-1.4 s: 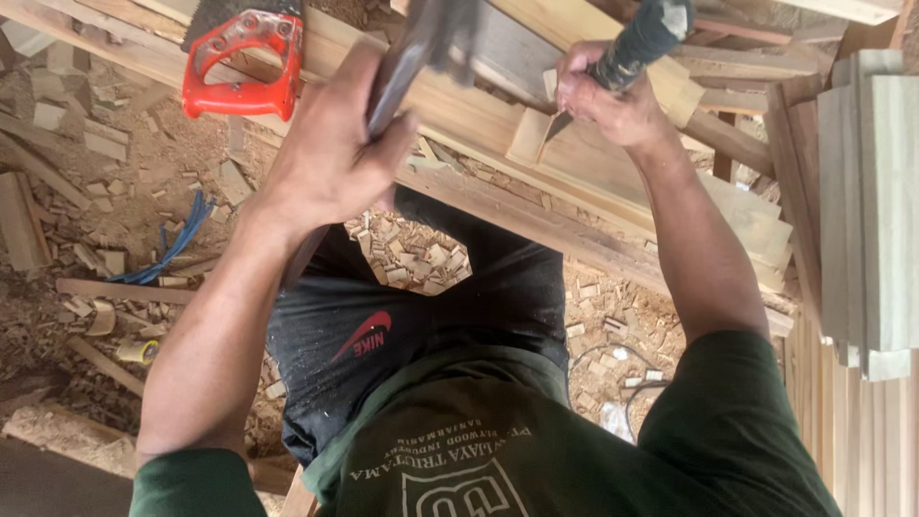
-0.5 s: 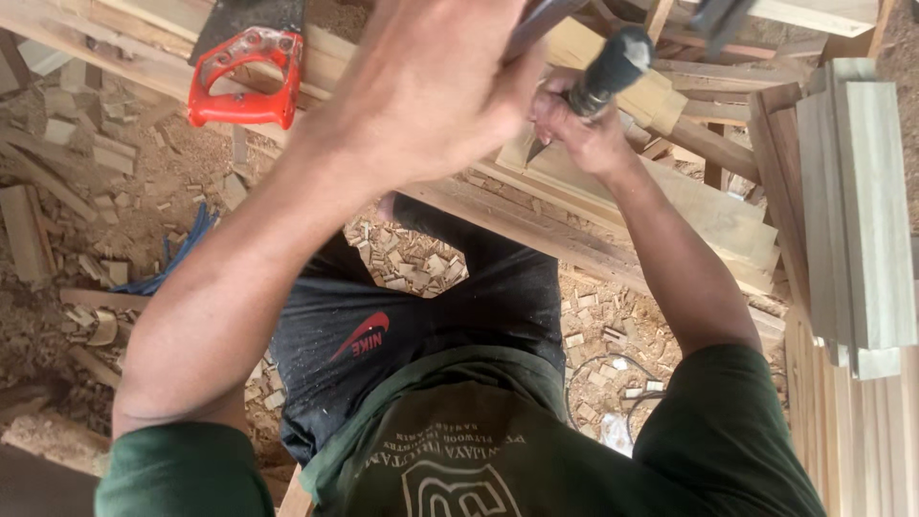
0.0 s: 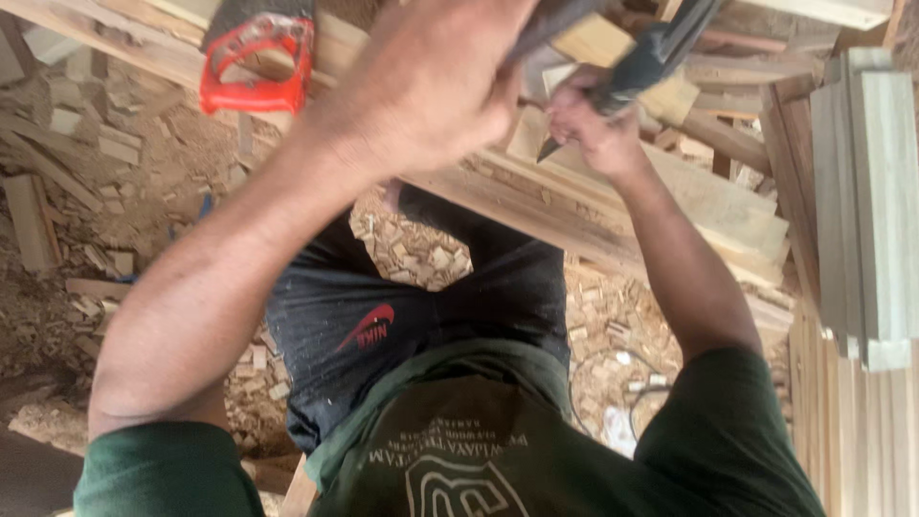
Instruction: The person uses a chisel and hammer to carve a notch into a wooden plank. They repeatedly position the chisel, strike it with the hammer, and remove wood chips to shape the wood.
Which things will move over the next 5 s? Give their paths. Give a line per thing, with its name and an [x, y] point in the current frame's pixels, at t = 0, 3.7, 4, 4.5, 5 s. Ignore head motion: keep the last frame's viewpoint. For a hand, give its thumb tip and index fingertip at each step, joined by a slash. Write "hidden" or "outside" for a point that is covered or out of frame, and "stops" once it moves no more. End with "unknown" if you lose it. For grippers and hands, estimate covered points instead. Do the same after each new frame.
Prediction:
claw hammer with wooden handle: [546, 29] [426, 88] stops
chisel with black handle: [600, 101] [504, 329] [498, 334] [498, 327] [508, 324]
stack of pale grey-white planks: [864, 208] [864, 208] [864, 208] [864, 208] [907, 169]
right hand: [563, 79]/[556, 105] [480, 323]/[494, 312] [479, 333]/[485, 324] [786, 245]/[870, 246] [815, 243]/outside

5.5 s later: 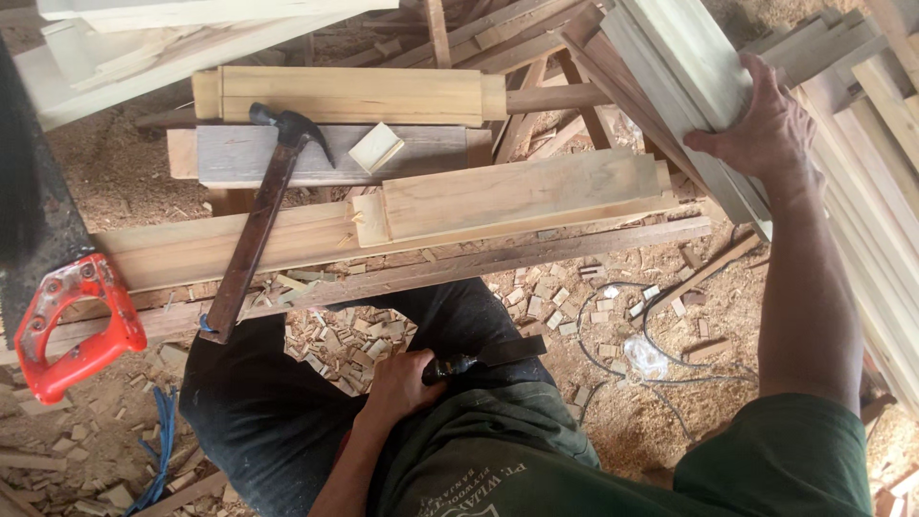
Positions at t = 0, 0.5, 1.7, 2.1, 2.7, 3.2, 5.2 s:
chisel with black handle: [477, 360] [478, 359] [460, 334] [442, 308] [441, 315] [444, 335] [436, 337]
stack of pale grey-white planks: [689, 86] [824, 76] hidden outside hidden hidden hidden
stack of brown planks: [625, 93] [625, 93] [625, 93] [625, 93] [625, 93] [657, 95] hidden
left hand: [444, 386]/[428, 370] [446, 386]/[430, 369] [437, 356]/[417, 353] [422, 335]/[404, 320] [421, 338]/[403, 325] [428, 357]/[407, 355] [428, 354]/[408, 348]
right hand: [687, 144]/[753, 52] [789, 96]/[876, 20] unknown

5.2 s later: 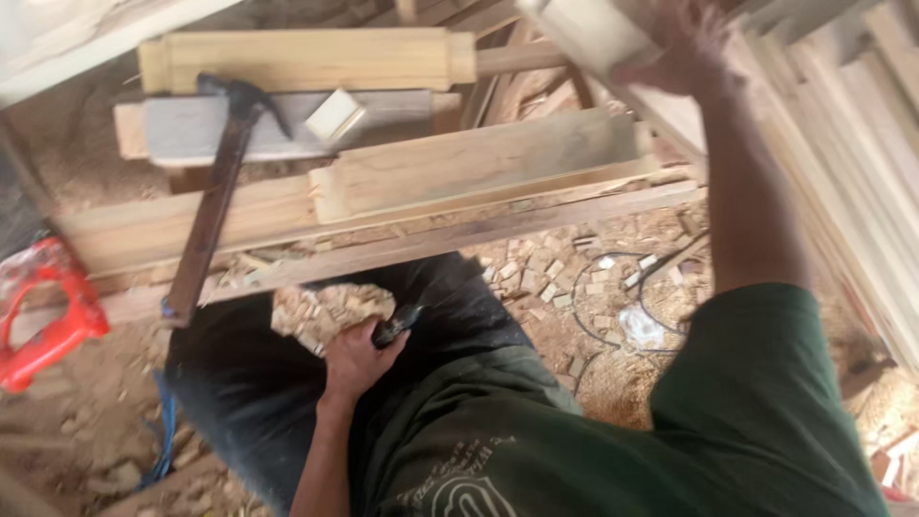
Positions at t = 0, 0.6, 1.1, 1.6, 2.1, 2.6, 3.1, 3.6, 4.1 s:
chisel with black handle: [414, 313] [411, 322] [410, 320] [414, 307] [416, 306] [388, 307] [383, 308] [377, 320] [385, 310]
light wooden plank with tenon ends: [481, 164] [481, 164] [481, 164] [481, 164] [481, 164] [483, 164] [433, 119] [455, 171] [476, 156]
stack of brown planks: hidden [662, 95] [674, 73] [697, 85] [663, 87] stops
left hand: [405, 331]/[385, 325] [402, 343]/[380, 339] [402, 345]/[380, 339] [403, 336]/[383, 331] [402, 335]/[380, 336] [373, 336]/[354, 337] [366, 340]/[348, 341] [365, 348]/[350, 336] [373, 342]/[356, 341]

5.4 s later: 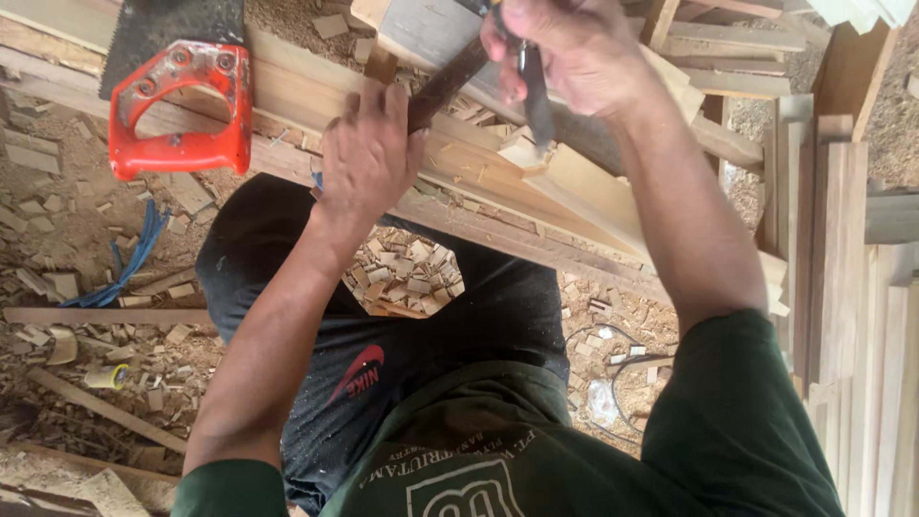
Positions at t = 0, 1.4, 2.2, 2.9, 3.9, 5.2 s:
claw hammer with wooden handle: [438, 89] [217, 135] [231, 225] [250, 240] [317, 227] [484, 146]
chisel with black handle: [524, 57] [635, 55] [657, 200] [546, 141] [558, 95] [634, 163]
light wooden plank with tenon ends: [632, 223] [632, 223] [633, 180] [596, 189] [603, 170] [644, 215]
left hand: [416, 131]/[389, 100] [263, 183]/[240, 186] [272, 274]/[254, 286] [287, 293]/[276, 300] [328, 285]/[322, 278] [455, 206]/[439, 190]
right hand: [515, 1]/[499, 25] [608, 31]/[625, 38] [643, 204]/[677, 192] [511, 158]/[521, 103] [527, 103]/[548, 84] [600, 149]/[620, 145]

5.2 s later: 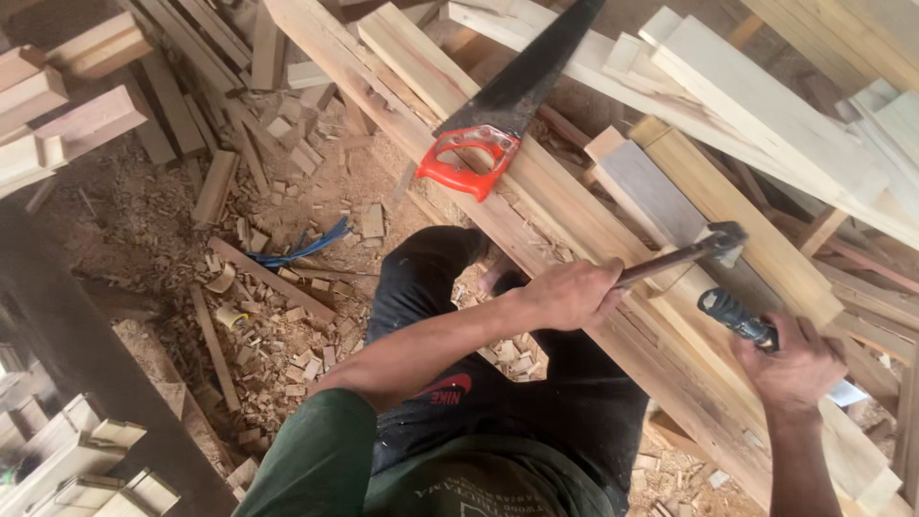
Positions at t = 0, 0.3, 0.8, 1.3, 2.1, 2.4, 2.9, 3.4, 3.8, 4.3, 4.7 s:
claw hammer with wooden handle: [653, 267] [639, 262] [558, 285] [517, 275] [485, 286] [474, 262] [453, 233] [531, 204] [487, 152] [507, 160] [506, 165]
chisel with black handle: [775, 342] [778, 340] [723, 299] [681, 271] [812, 230] [719, 223] [632, 208] [616, 229] [643, 211] [659, 209] [652, 222]
light wooden plank with tenon ends: [775, 388] [777, 383] [763, 364] [757, 328] [765, 396] stops
left hand: [617, 294]/[605, 282] [601, 293]/[594, 275] [550, 311]/[540, 307] [516, 305]/[509, 307] [488, 321]/[483, 318] [482, 306]/[474, 311] [472, 271]/[465, 275] [522, 214]/[526, 188] [514, 161]/[513, 153] [533, 173]/[523, 163] [524, 181]/[525, 168]
right hand: [746, 317]/[765, 323] [746, 316]/[766, 321] [681, 291]/[705, 263] [643, 280]/[658, 254] [816, 195]/[803, 201] [749, 163]/[715, 187] [627, 198]/[594, 195] [613, 212]/[586, 211] [647, 192]/[615, 187] [664, 192]/[628, 181] [664, 213]/[621, 203]

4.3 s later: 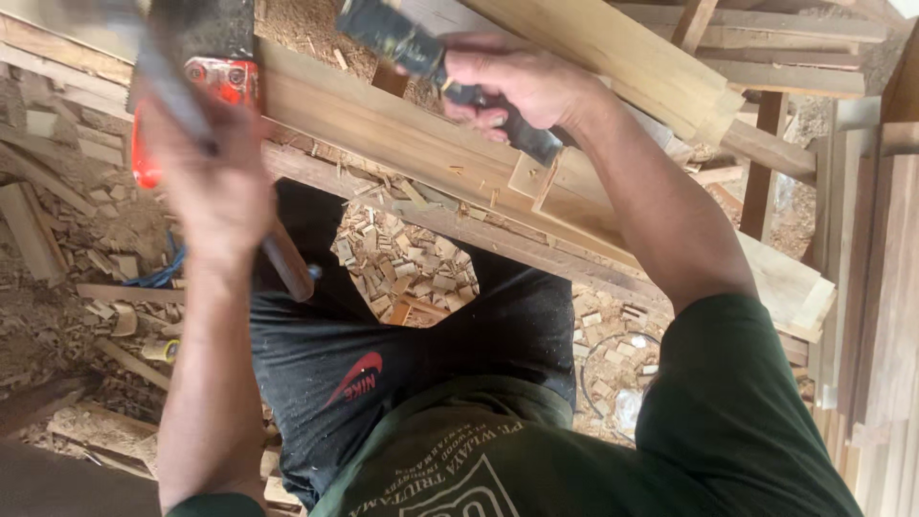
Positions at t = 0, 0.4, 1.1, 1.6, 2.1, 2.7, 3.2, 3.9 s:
claw hammer with wooden handle: [194, 122] [176, 148] [230, 209] [307, 249] [397, 276] [518, 233] [530, 232] [501, 187]
chisel with black handle: [457, 83] [449, 114] [583, 120] [630, 164] [634, 177] [634, 178] [613, 200] [663, 146]
left hand: [251, 119]/[227, 111] [230, 150]/[209, 136] [272, 231]/[245, 222] [342, 265]/[301, 247] [408, 294]/[374, 284] [455, 242]/[479, 203] [464, 240]/[476, 207] [452, 239]/[462, 185]
right hand: [443, 62]/[404, 53] [449, 102]/[404, 97] [537, 148]/[541, 141] [573, 171]/[585, 181] [569, 185]/[569, 183] [598, 154]/[592, 176] [574, 191]/[571, 188] [599, 111]/[585, 125]

